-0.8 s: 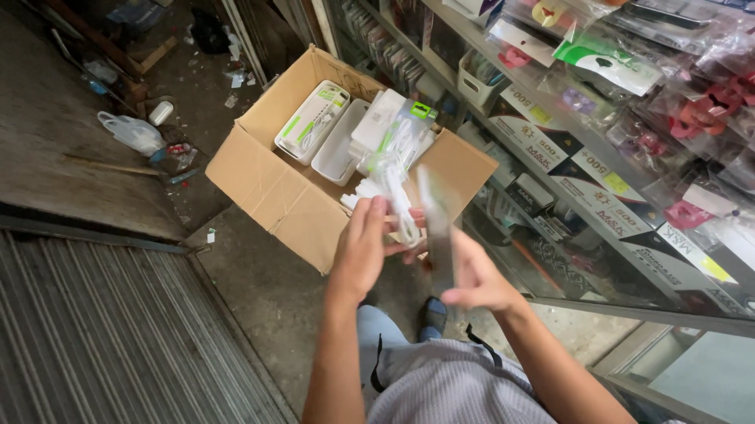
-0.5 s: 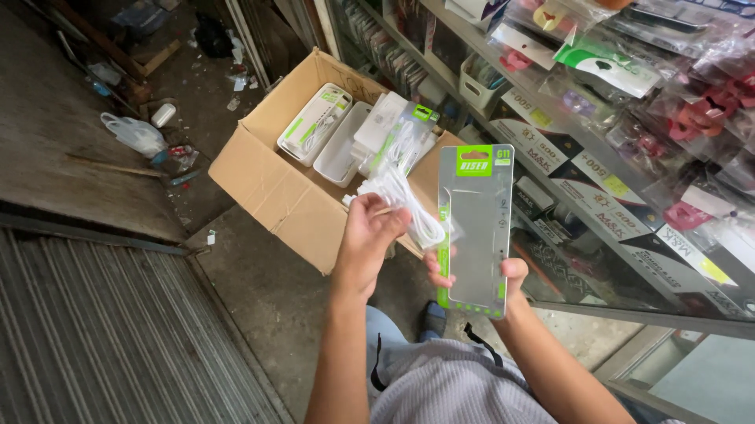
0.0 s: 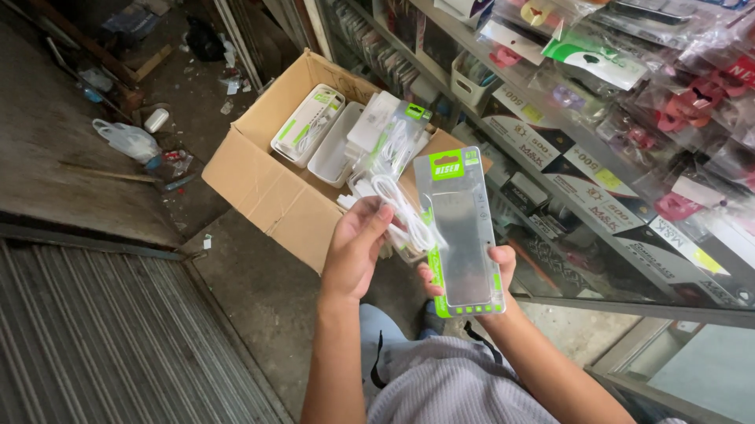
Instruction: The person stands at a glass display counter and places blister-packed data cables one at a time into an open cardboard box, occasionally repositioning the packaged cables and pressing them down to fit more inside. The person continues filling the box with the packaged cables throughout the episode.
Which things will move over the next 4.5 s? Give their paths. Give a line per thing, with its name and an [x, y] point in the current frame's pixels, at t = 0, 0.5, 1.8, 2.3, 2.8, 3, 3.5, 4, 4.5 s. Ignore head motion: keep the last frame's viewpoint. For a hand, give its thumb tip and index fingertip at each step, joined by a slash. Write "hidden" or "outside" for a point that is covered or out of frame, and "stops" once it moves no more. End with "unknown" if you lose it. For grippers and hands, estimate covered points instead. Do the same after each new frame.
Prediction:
white cable in clear plastic tray: [401, 213] [391, 188] [385, 165] [388, 164] [386, 168] [386, 170] [385, 169] stops
green and silver packaging card: [459, 232] [444, 235] [433, 243] [434, 243] [434, 243] [433, 244] [433, 241] stops
left hand: [384, 209]/[389, 205] [382, 192]/[372, 173] [377, 168]/[366, 153] [380, 167]/[366, 150] [384, 170]/[370, 154] [380, 170]/[367, 153] [380, 169]/[370, 153] [377, 173]/[368, 161] [371, 170]/[359, 157]
right hand: [500, 252]/[435, 227] [480, 250]/[412, 237] [470, 242]/[406, 244] [475, 244]/[403, 245] [475, 244]/[402, 247] [474, 244]/[402, 248] [475, 238]/[402, 247] [470, 236]/[400, 242] [470, 244]/[398, 250]

